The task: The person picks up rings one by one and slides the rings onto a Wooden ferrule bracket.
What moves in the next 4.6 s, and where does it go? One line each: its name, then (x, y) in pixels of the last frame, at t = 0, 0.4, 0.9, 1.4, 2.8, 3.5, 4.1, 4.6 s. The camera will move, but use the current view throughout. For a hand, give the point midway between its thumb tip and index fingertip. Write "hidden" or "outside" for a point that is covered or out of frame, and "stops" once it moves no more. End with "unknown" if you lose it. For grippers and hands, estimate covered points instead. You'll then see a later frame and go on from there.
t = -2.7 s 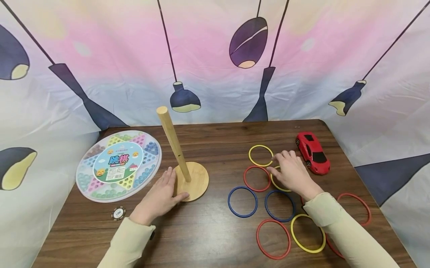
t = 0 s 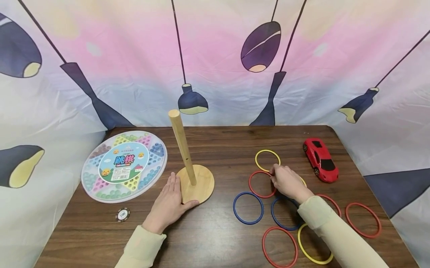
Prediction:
wooden ring stand: (189, 167) (189, 167) (189, 167) (189, 167) (194, 164) (223, 156) stops
red ring: (263, 184) (262, 184) (263, 181) (259, 170) (260, 151) (268, 142) (280, 122) (257, 106)
right hand: (267, 177) (266, 177) (267, 173) (265, 165) (268, 148) (276, 141) (288, 122) (270, 104)

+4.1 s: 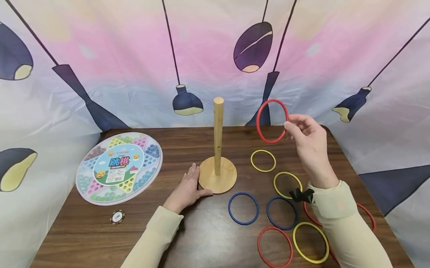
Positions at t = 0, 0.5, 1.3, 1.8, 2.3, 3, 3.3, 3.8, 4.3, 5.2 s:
red ring: (273, 121) (248, 106) (222, 109) (217, 128) (219, 151) (227, 168) (227, 169) (226, 172) (226, 173) (224, 176)
right hand: (280, 121) (261, 104) (236, 105) (229, 122) (229, 144) (233, 162) (233, 163) (232, 165) stops

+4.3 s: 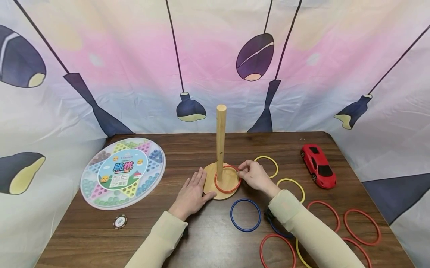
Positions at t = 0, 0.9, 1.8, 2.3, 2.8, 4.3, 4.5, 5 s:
yellow ring: (265, 167) (265, 167) (265, 167) (265, 167) (264, 166) (256, 158) (254, 151) (256, 136)
right hand: (233, 172) (234, 172) (265, 166) (270, 169) (271, 168) (265, 157) (264, 150) (267, 137)

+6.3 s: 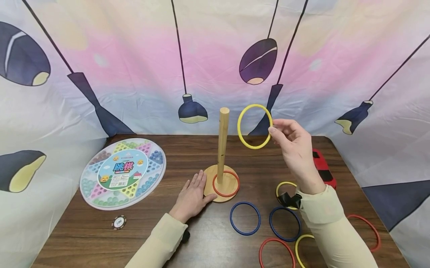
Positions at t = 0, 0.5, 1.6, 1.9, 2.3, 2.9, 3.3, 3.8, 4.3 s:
yellow ring: (255, 127) (242, 128) (234, 124) (231, 125) (227, 135) (230, 163) (230, 170) (230, 173) (229, 177)
right hand: (266, 125) (254, 125) (246, 122) (244, 121) (238, 131) (238, 157) (237, 165) (237, 168) (236, 171)

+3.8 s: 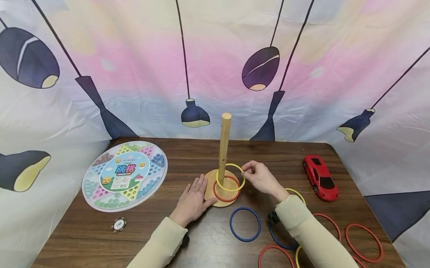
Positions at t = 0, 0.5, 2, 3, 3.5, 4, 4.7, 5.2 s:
yellow ring: (230, 177) (230, 181) (229, 186) stops
right hand: (238, 173) (237, 175) (236, 180) (236, 184) (235, 185) (234, 185) (273, 186) (284, 190)

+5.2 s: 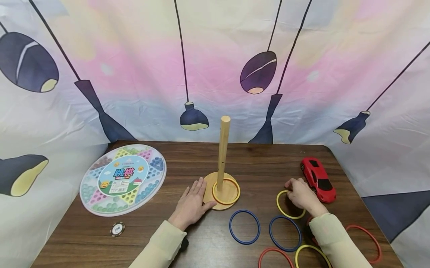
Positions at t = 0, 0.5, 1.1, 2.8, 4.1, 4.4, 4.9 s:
yellow ring: (291, 204) (290, 205) (284, 204) (273, 155) (263, 142) (254, 140) (243, 136)
right hand: (283, 192) (283, 193) (282, 194) (282, 154) (275, 139) (267, 136) (256, 135)

